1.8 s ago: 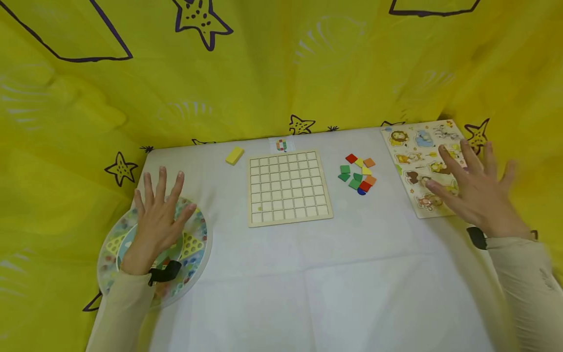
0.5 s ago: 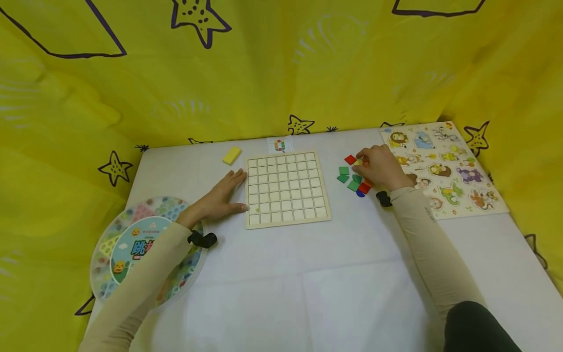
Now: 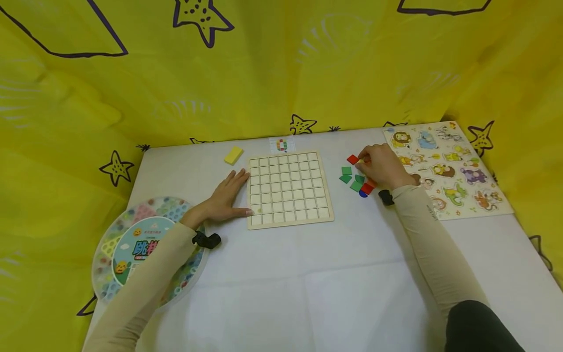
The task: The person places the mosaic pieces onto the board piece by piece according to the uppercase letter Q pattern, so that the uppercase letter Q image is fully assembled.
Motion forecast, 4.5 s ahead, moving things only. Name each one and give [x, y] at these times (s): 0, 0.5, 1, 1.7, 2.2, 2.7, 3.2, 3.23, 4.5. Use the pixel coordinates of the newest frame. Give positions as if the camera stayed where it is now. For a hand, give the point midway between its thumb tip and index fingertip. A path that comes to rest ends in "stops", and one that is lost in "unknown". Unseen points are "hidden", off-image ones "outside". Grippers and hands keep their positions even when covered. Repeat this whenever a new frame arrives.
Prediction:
yellow square mosaic tile: [361, 161] hidden hidden [322, 152] [299, 153] [278, 161] [273, 166] stops
right hand: [363, 162] [368, 152] [362, 150] [329, 150] [305, 153] [285, 160] [280, 166] stops

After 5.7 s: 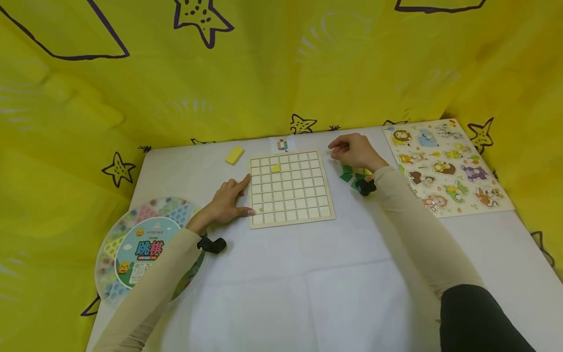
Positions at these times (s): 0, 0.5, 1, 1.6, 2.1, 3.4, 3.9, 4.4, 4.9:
red square mosaic tile: [352, 157] [352, 157] [354, 157] [349, 154] [335, 153] [289, 164] [286, 165] stops
right hand: [336, 152] [355, 157] [357, 158] [354, 155] [342, 153] [296, 164] [292, 166] stops

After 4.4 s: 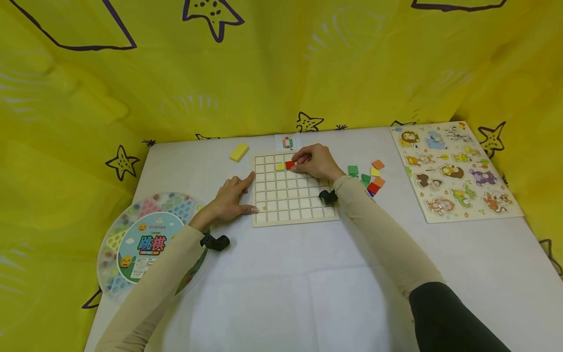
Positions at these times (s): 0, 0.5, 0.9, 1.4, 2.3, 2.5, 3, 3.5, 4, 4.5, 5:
yellow square mosaic tile: [375, 172] [375, 172] [375, 172] [375, 172] [375, 171] [375, 171] [374, 170] [372, 170] [372, 169] [363, 161] [336, 158]
right hand: [296, 165] [296, 165] [302, 163] [342, 162] [379, 171] [378, 171] [377, 172] [376, 173] [375, 170] [365, 160] [340, 159]

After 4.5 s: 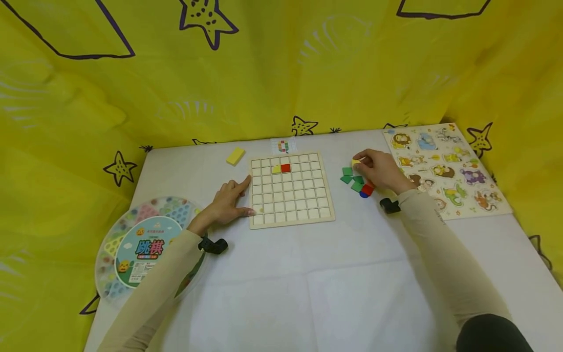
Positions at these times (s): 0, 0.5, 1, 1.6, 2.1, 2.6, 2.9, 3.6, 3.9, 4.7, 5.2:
yellow square mosaic tile: [356, 162] [331, 160] [306, 160] [294, 166] stops
right hand: [359, 162] [335, 161] [310, 161] [299, 167] [299, 166] [298, 167] [299, 167] [299, 166] [299, 166] [345, 166] [354, 170]

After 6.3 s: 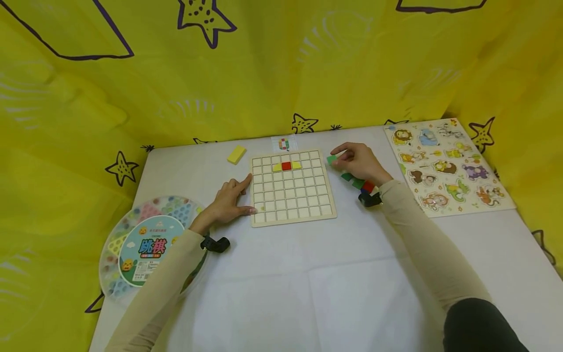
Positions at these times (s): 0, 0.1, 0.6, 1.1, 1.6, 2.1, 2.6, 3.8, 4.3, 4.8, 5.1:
green square mosaic tile: [332, 159] [328, 159] [309, 165] [299, 172] stops
right hand: [337, 159] [334, 159] [315, 166] [305, 172] [304, 172] [303, 172] [306, 171] [364, 176] [364, 178] [363, 182] [364, 183]

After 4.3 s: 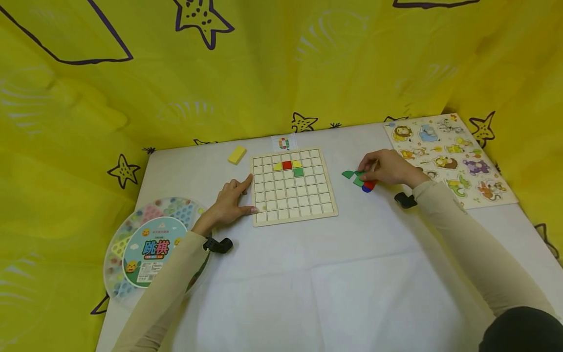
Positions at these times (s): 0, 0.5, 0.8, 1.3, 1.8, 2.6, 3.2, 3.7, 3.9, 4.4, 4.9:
green square mosaic tile: [359, 182] [357, 181] [356, 181] [353, 183] [345, 173] [313, 172] [301, 180] stops
right hand: [365, 175] [363, 179] [364, 180] [360, 183] [349, 172] [320, 172] [307, 180] stops

